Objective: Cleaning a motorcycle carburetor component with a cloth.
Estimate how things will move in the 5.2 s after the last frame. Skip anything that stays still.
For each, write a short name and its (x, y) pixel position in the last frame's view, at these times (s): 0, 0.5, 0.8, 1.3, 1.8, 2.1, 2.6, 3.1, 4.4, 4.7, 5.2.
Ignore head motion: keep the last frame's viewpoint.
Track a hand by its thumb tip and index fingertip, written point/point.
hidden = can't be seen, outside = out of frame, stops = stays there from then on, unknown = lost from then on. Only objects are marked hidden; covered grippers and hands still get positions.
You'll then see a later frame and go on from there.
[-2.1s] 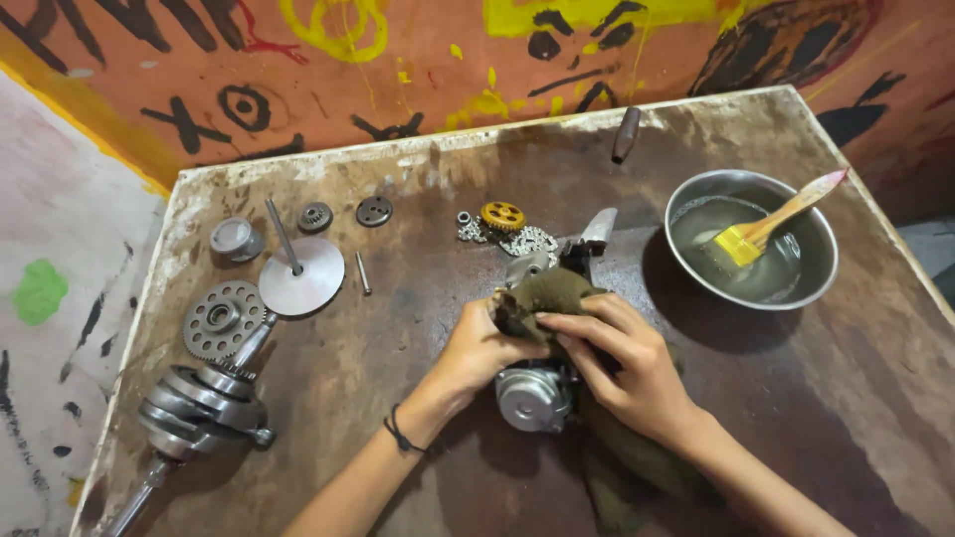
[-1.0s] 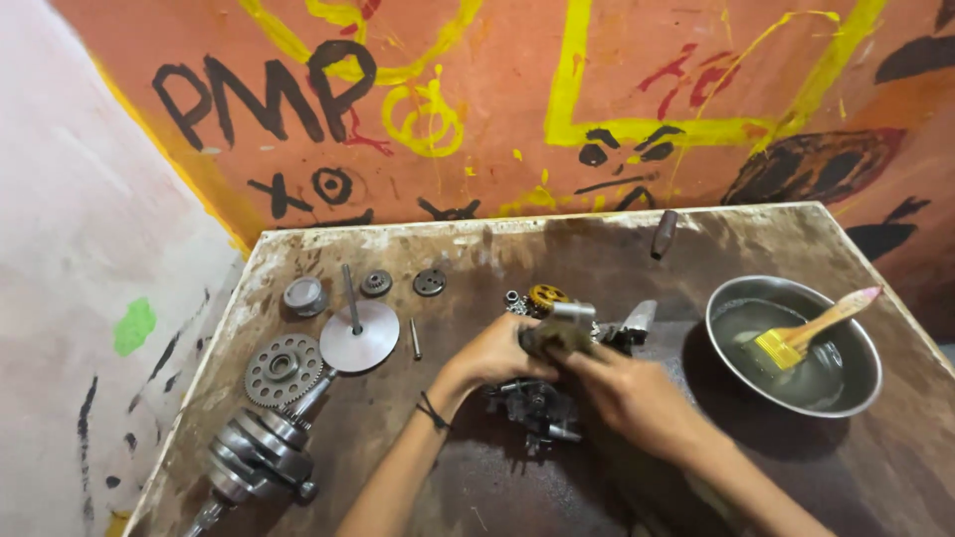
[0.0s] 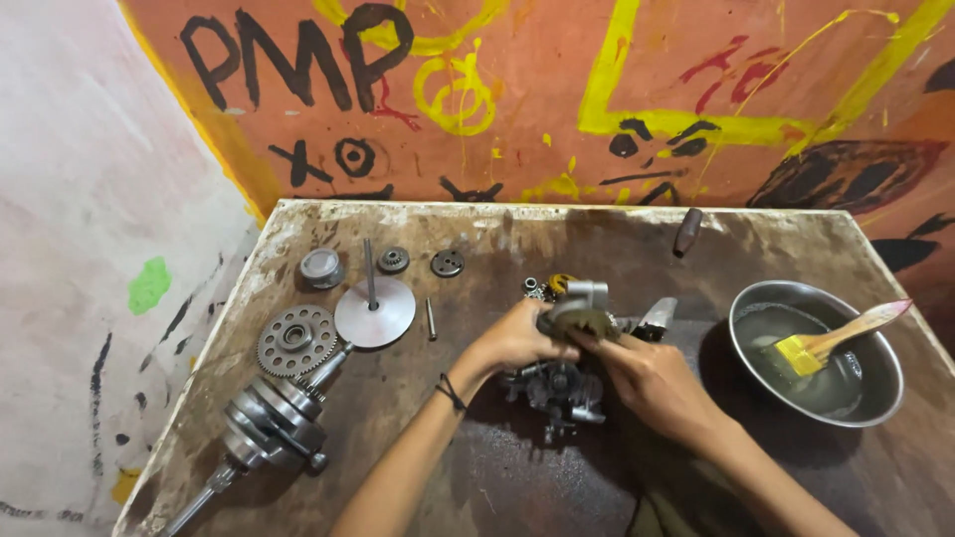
silver metal carburetor: (555, 367) (559, 366) (569, 364) (572, 366) (576, 358) (576, 362) (568, 363) (573, 373) (613, 374) (625, 370) (632, 381)
olive green cloth: (634, 425) (643, 436) (658, 445) (671, 481) (642, 442) (646, 424) (653, 427) (647, 455) (656, 471) (668, 468) (681, 477)
left hand: (578, 357)/(585, 337) (581, 364)/(583, 341) (591, 368)/(587, 336) (610, 313)/(619, 299) (601, 294)/(594, 283) (608, 299)/(597, 286) (619, 305)/(626, 322) (628, 292)/(630, 320) (632, 308)/(603, 312) (617, 309)/(585, 316) (631, 332)/(601, 334)
right hand: (617, 358)/(587, 331) (626, 370)/(589, 340) (632, 371)/(598, 344) (634, 406)/(598, 380) (623, 396)/(613, 348) (638, 391)/(632, 346) (601, 433)/(616, 395) (625, 408)/(637, 403) (598, 469)/(612, 456) (637, 473)/(648, 459) (687, 460)/(694, 427)

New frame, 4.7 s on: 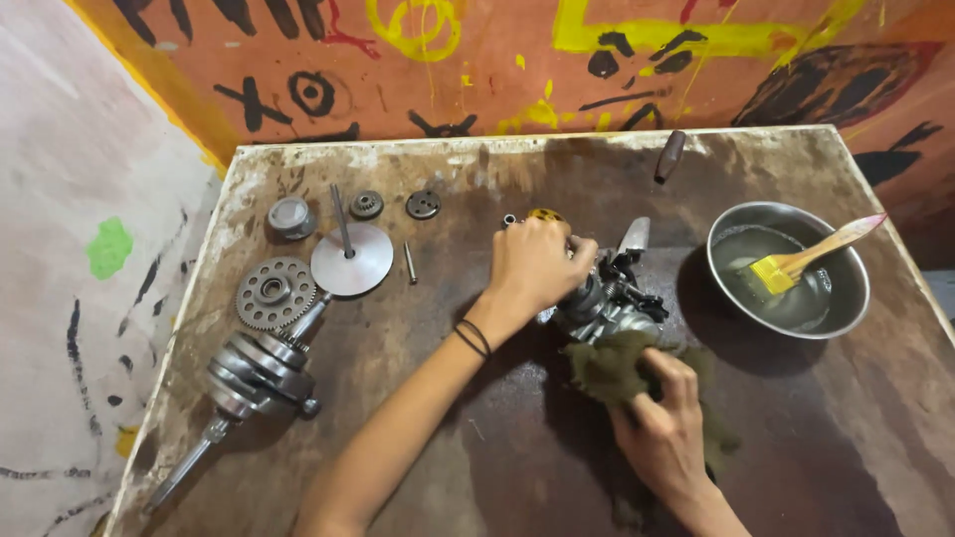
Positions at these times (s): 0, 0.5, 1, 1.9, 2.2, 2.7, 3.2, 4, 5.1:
silver metal carburetor: (600, 304) (606, 315) (598, 313) (598, 319) (619, 318) (622, 315) (616, 321) (593, 336) (594, 333)
olive green cloth: (642, 395) (654, 402) (640, 406) (640, 393) (648, 404) (641, 404) (656, 395) (649, 417) (646, 413)
left hand: (591, 243)/(558, 253) (604, 266)/(575, 270) (584, 326)/(587, 284) (613, 362)/(595, 292) (629, 318)/(631, 291) (636, 257)/(633, 285) (660, 254)/(651, 285) (608, 315)/(617, 324) (603, 324)/(616, 328)
right hand: (612, 402)/(622, 388) (660, 386)/(667, 355) (648, 396)/(659, 370) (638, 373)/(645, 344) (657, 365)/(669, 337) (638, 399)/(642, 385) (636, 369)/(640, 340) (637, 395)/(623, 355) (644, 398)/(641, 377)

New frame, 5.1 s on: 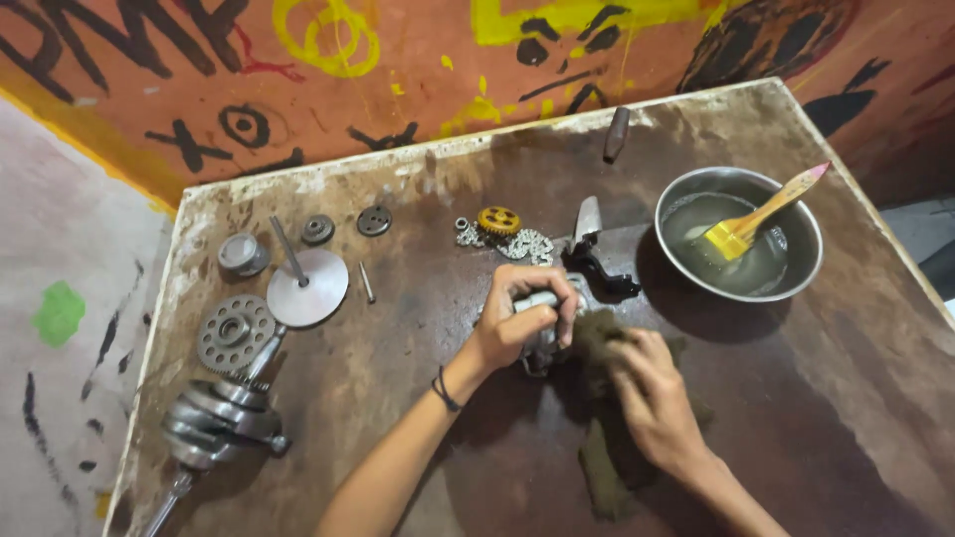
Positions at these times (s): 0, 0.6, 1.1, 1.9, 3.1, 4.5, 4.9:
olive green cloth: (615, 395) (618, 398) (587, 325) (571, 388) (566, 367) (609, 396) (618, 369)
left hand: (550, 315)/(566, 317) (551, 319)/(564, 324) (521, 248)/(607, 252) (570, 298)/(568, 260) (550, 360)/(499, 292) (564, 274)/(577, 258) (577, 249)/(571, 250)
right hand: (612, 380)/(607, 359) (605, 401)/(604, 377) (546, 356)/(550, 287) (542, 285)/(534, 275) (601, 248)/(580, 292) (589, 383)/(574, 348) (576, 348)/(580, 297)

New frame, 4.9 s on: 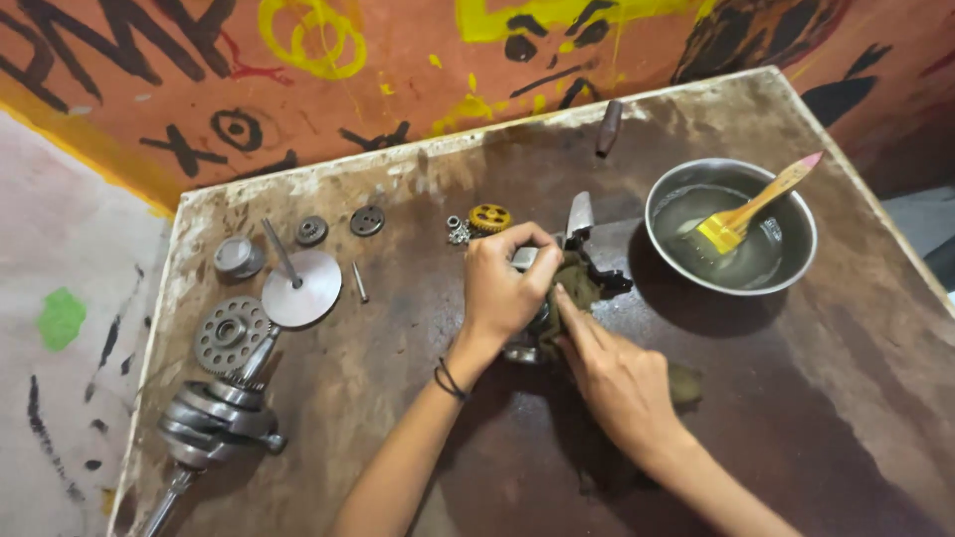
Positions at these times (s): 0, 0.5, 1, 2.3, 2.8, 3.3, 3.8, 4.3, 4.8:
silver metal carburetor: (530, 310) (526, 314) (520, 309) (524, 318) (511, 323) (520, 317) (523, 313) (529, 315) (531, 313)
olive green cloth: (600, 365) (610, 396) (594, 386) (599, 396) (601, 403) (597, 374) (598, 412) (680, 354) (602, 393)
left hand: (552, 247)/(548, 248) (549, 254)/(551, 256) (544, 245)/(547, 251) (549, 265)/(549, 265) (539, 262)/(540, 263) (539, 249)/(539, 252) (527, 242)/(537, 249) (544, 251)/(547, 255) (536, 248)/(542, 255)
right hand: (558, 346)/(560, 295) (558, 329)/(568, 304) (558, 333)/(563, 282) (582, 298)/(583, 283) (584, 313)/(590, 303) (613, 323)/(615, 300) (607, 372)/(613, 366) (740, 299)/(715, 280) (587, 327)/(598, 301)

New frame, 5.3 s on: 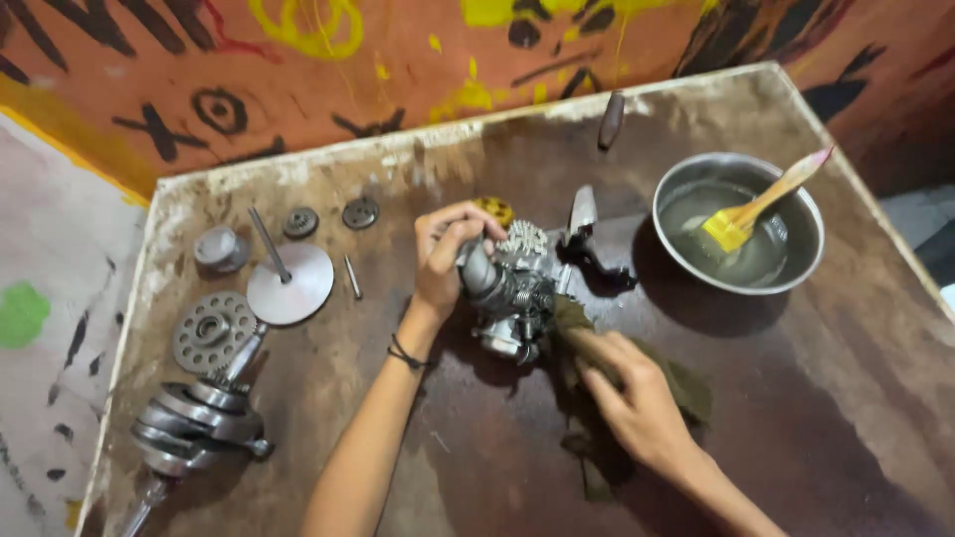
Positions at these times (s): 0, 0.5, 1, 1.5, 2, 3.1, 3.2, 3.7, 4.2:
silver metal carburetor: (512, 295) (512, 306) (515, 298) (503, 281) (486, 280) (466, 274) (465, 276) (469, 283) (461, 266)
olive green cloth: (619, 391) (623, 384) (626, 387) (611, 380) (608, 373) (606, 364) (610, 360) (604, 361) (597, 354)
left hand: (476, 220)/(500, 234) (500, 242)/(504, 238) (517, 246)/(485, 251) (491, 238)/(455, 246) (451, 243)/(415, 255) (430, 254)/(408, 290) (431, 265)/(409, 303) (488, 355)/(444, 338) (481, 310)/(459, 328)
right hand: (585, 373)/(572, 329) (559, 375)/(556, 331) (567, 385)/(548, 326) (518, 353)/(525, 287) (534, 390)/(518, 316) (525, 351)/(519, 280) (517, 344)/(515, 273) (518, 298)/(527, 280) (523, 311)/(518, 247)

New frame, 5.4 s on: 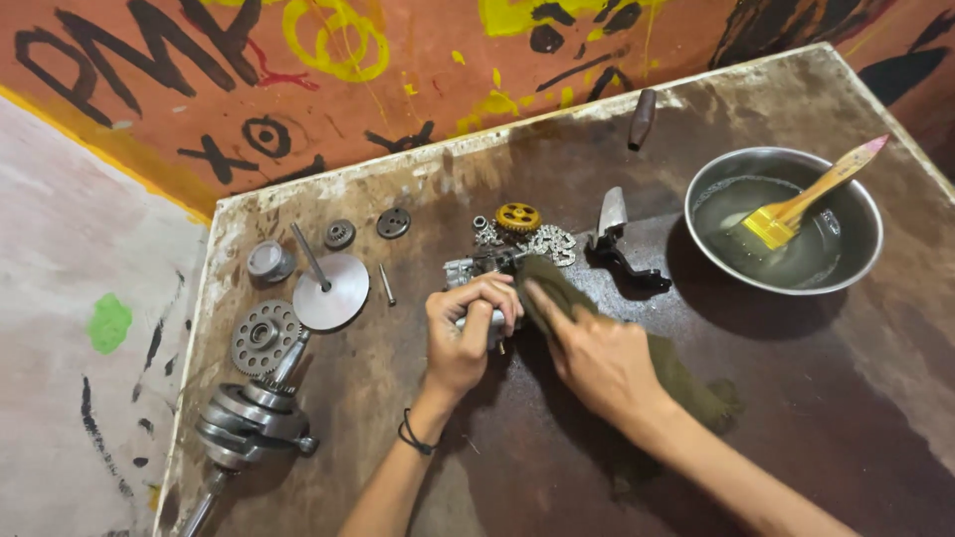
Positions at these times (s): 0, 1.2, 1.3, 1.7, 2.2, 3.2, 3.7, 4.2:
silver metal carburetor: (489, 289) (491, 293) (495, 292) (476, 294) (479, 303) (510, 288) (557, 288) (573, 286)
olive green cloth: (627, 358) (625, 373) (635, 378) (622, 360) (566, 360) (604, 379) (642, 345) hidden
left hand: (489, 298)/(503, 323) (488, 322)/(502, 342) (486, 314)/(501, 336) (488, 332)/(504, 349) (510, 349)/(520, 367) (558, 351)/(557, 356) (652, 395)/(621, 384) (649, 403)/(622, 386)
right hand: (550, 338)/(529, 277) (564, 362)/(547, 319) (564, 373)/(549, 330) (560, 354)/(534, 302) (528, 309)/(496, 281) (618, 347)/(575, 301) (664, 361)/(630, 309) unknown

